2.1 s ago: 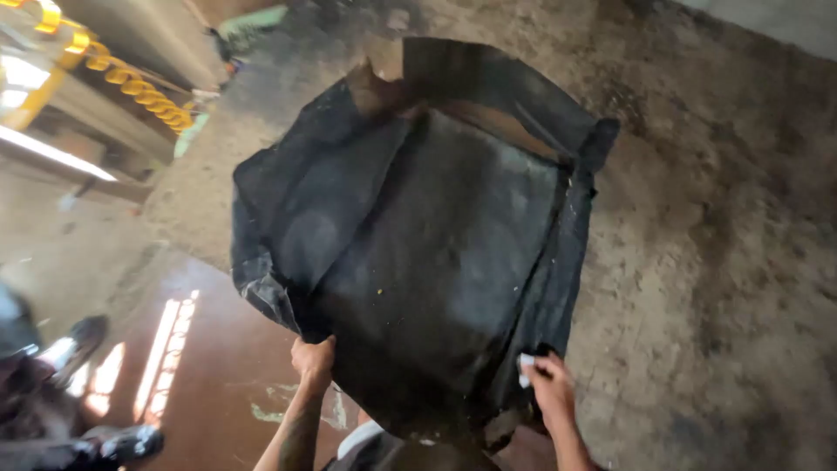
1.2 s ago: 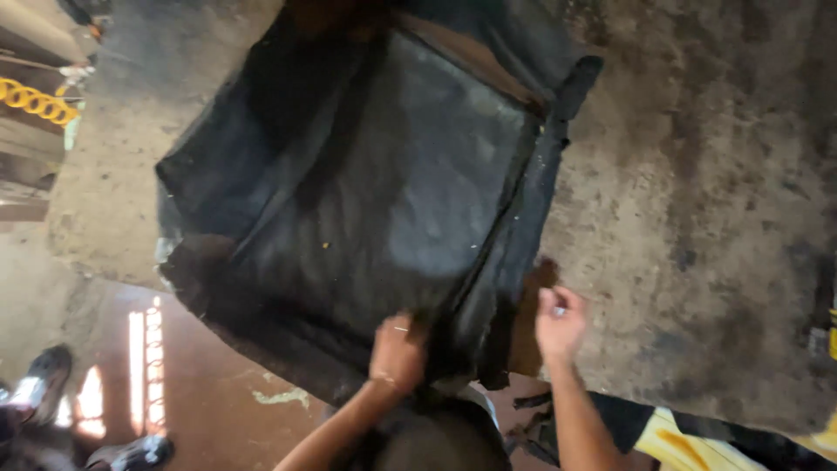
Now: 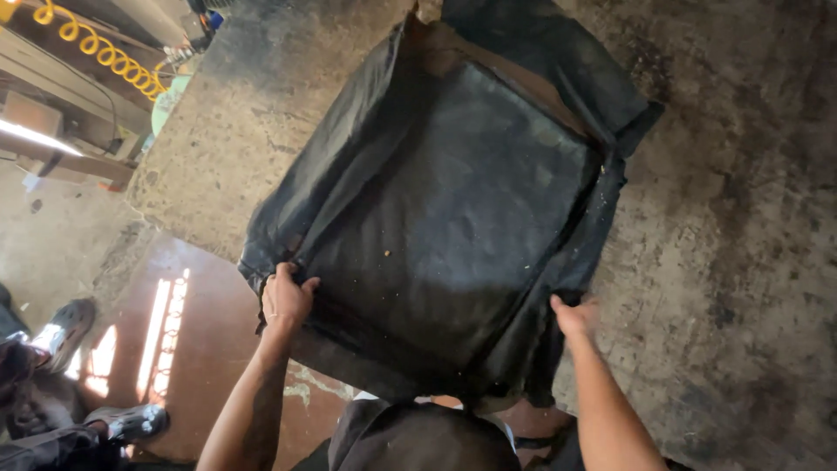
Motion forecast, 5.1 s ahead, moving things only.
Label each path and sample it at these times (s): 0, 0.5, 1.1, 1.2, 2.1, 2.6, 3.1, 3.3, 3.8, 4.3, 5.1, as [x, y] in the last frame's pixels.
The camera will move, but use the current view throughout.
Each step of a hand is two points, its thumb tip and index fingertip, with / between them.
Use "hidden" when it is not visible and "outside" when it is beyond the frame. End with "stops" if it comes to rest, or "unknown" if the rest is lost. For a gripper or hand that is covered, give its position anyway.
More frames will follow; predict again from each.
black seat cover: [451, 216] [494, 169] [483, 171] [485, 172] [473, 178] [473, 176] [477, 179] [480, 180] [480, 181] [483, 182] [475, 185]
left hand: [315, 282]/[295, 270] [382, 314]/[381, 296] [377, 305]/[371, 291] [379, 304]/[372, 290] [384, 290]/[383, 289] [419, 293]/[403, 310] [419, 301]/[416, 306] [424, 307]/[421, 303] [417, 293]/[418, 296] [417, 292]/[418, 297] [362, 285]/[362, 282]
right hand: [557, 294]/[583, 300] [719, 125]/[716, 123] [491, 362]/[488, 360] [492, 362]/[489, 359] [425, 300]/[421, 313] [417, 300]/[416, 313] [415, 303]/[417, 290] [423, 295]/[424, 294] [440, 297]/[436, 296] [448, 297]/[445, 296] [586, 355]/[599, 358]

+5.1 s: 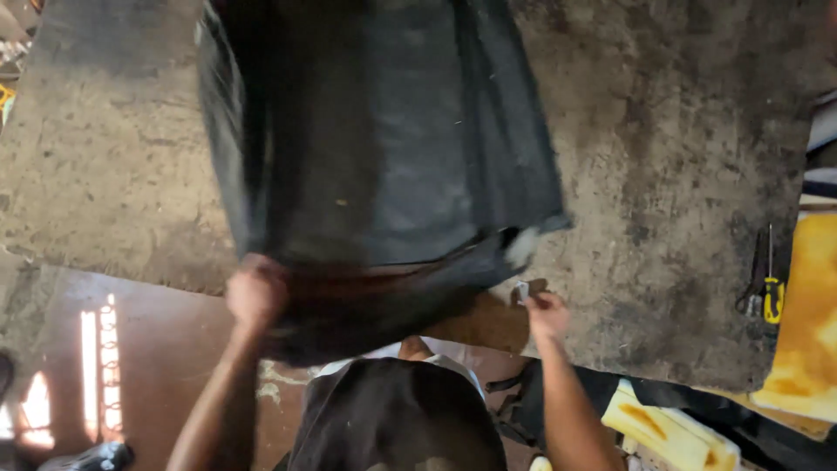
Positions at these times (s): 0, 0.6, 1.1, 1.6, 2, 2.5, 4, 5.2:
black seat cover: [379, 150] [383, 131] [394, 157] [529, 219] [546, 246] [498, 212] [463, 216] [463, 218]
small blade wrapped in white paper: [523, 292] [566, 273] [520, 277] [547, 410] [439, 306] [411, 258] [382, 257] [422, 289]
left hand: [280, 276]/[280, 274] [229, 197]/[218, 202] [240, 166]/[229, 162] [438, 208]/[437, 219] [411, 328]/[423, 307] [382, 289]/[386, 289] [325, 283]/[340, 282] [358, 335]/[374, 320]
right hand: [526, 297]/[538, 298] [555, 274]/[563, 273] [513, 291]/[526, 289] [538, 404]/[555, 417] [434, 315]/[450, 307] [396, 266]/[406, 268] [370, 257]/[375, 264] [413, 291]/[416, 298]

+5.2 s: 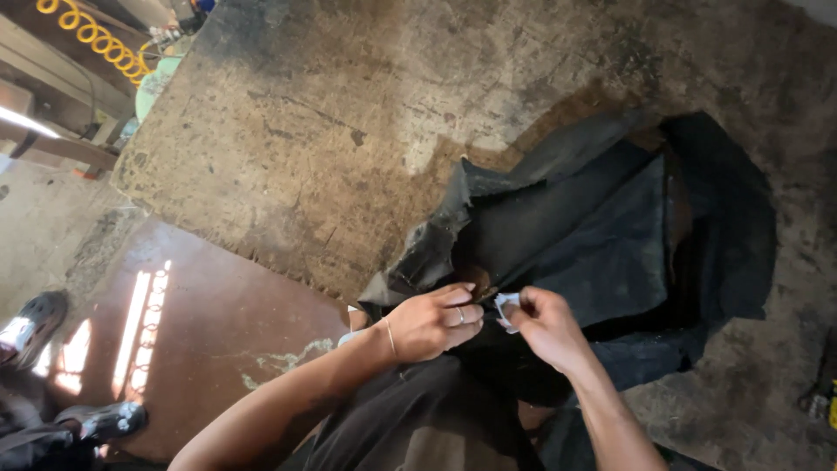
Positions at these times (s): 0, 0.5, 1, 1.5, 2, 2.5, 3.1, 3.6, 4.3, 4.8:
black seat cover: [582, 249] [590, 247] [581, 249] [582, 251] [579, 249] [565, 253] [561, 256] stops
small blade wrapped in white paper: [507, 309] [514, 313] [496, 311] [491, 306] [487, 297] [468, 276] [453, 291] [446, 272] [451, 278] [470, 283]
left hand: [476, 336]/[482, 326] [453, 319]/[469, 308] [467, 314]/[483, 315] [451, 304]/[468, 311] [442, 296]/[444, 303] [441, 290]/[439, 286] [437, 282]/[438, 282] [425, 293]/[420, 289] [426, 285]/[418, 292] [415, 293]/[407, 295]
right hand: [506, 309]/[507, 316] [507, 320]/[510, 323] [489, 307]/[483, 294] [484, 304]/[476, 284] [484, 300]/[488, 303] [463, 278]/[464, 271] [456, 280]/[456, 274] [441, 262]/[439, 266] [448, 274]/[452, 279] [466, 276]/[471, 279]

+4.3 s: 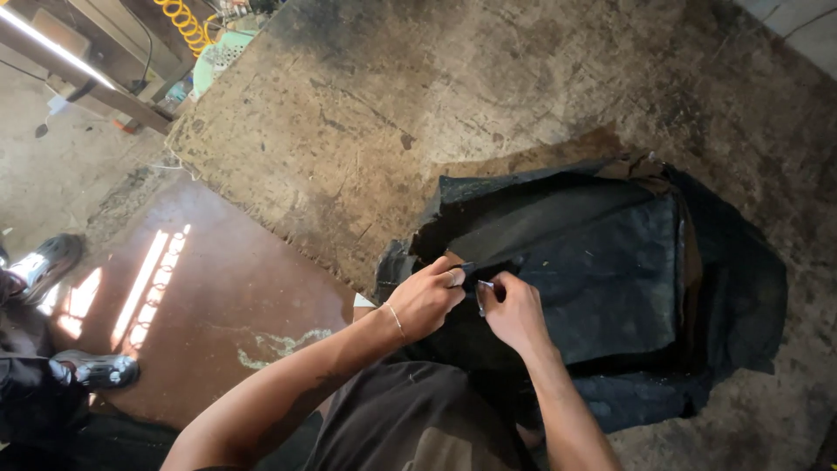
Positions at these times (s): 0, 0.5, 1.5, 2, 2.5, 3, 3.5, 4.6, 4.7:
small blade wrapped in white paper: [484, 296] [500, 304] [536, 328] [514, 312] [512, 309] [508, 310] [506, 310] [499, 319] [499, 318]
left hand: [460, 298]/[451, 303] [449, 304]/[441, 304] [513, 340]/[505, 318] [488, 313]/[491, 311] [476, 308]/[487, 311] [487, 317]/[485, 314] [483, 320]/[480, 317] [535, 81]/[518, 86] [555, 17]/[552, 33]
right hand: [483, 291]/[485, 296] [498, 296]/[502, 300] [532, 322]/[521, 314] [513, 304]/[512, 314] [506, 298]/[509, 310] [505, 304]/[506, 305] [504, 303]/[504, 304] [498, 308]/[494, 311] [499, 308]/[495, 311]

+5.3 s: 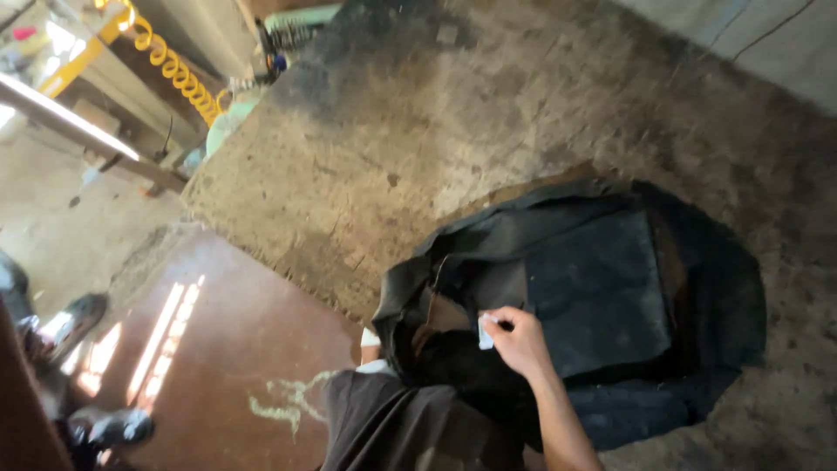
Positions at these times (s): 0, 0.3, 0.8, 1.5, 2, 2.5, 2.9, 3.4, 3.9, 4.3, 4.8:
small blade wrapped in white paper: [485, 331] [483, 325] [477, 325] [477, 310] [473, 312] [472, 312] [474, 308] [471, 302] [478, 295] [523, 300] [503, 322]
left hand: [540, 73]/[538, 27] [491, 231]/[483, 221] [475, 312]/[475, 308] [467, 311]/[468, 306] [469, 310]/[467, 304] [469, 304]/[468, 296] [469, 334]/[463, 304] [469, 316]/[461, 307] [455, 327]/[449, 310] [487, 324]/[486, 327] [489, 337]/[487, 338]
right hand: [484, 320]/[485, 324] [479, 315]/[481, 314] [470, 322]/[477, 317] [478, 309]/[477, 311] [475, 312]/[475, 314] [471, 315]/[471, 312] [473, 305]/[473, 312] [471, 308]/[473, 314] [479, 301]/[479, 308] [519, 303]/[518, 309] [503, 320]/[497, 327]

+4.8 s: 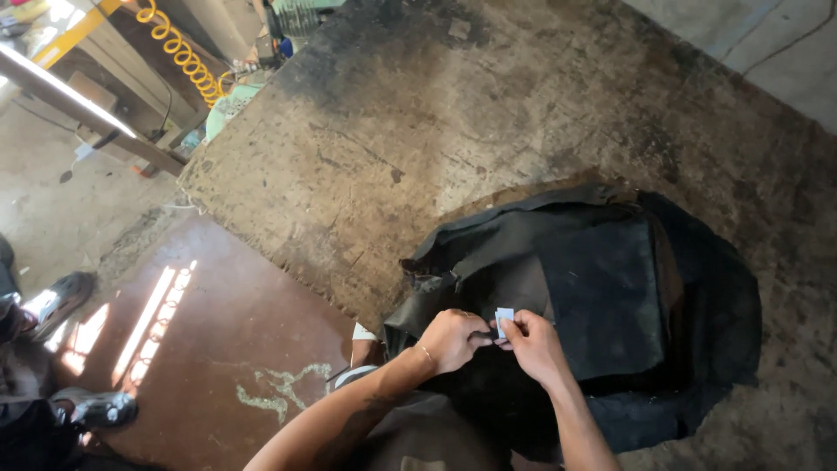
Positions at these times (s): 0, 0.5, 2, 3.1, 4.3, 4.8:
small blade wrapped in white paper: [504, 322] [491, 327] [482, 345] [467, 323] [465, 319] [473, 314]
left hand: [489, 336]/[487, 337] [467, 339]/[474, 338] [427, 330]/[445, 320] [459, 320]/[458, 325] [460, 315]/[459, 318] [457, 329]/[451, 312]
right hand: [504, 320]/[497, 326] [491, 331]/[496, 338] [480, 343]/[486, 347] [471, 323]/[475, 331] [465, 323]/[470, 328] [471, 314]/[474, 314]

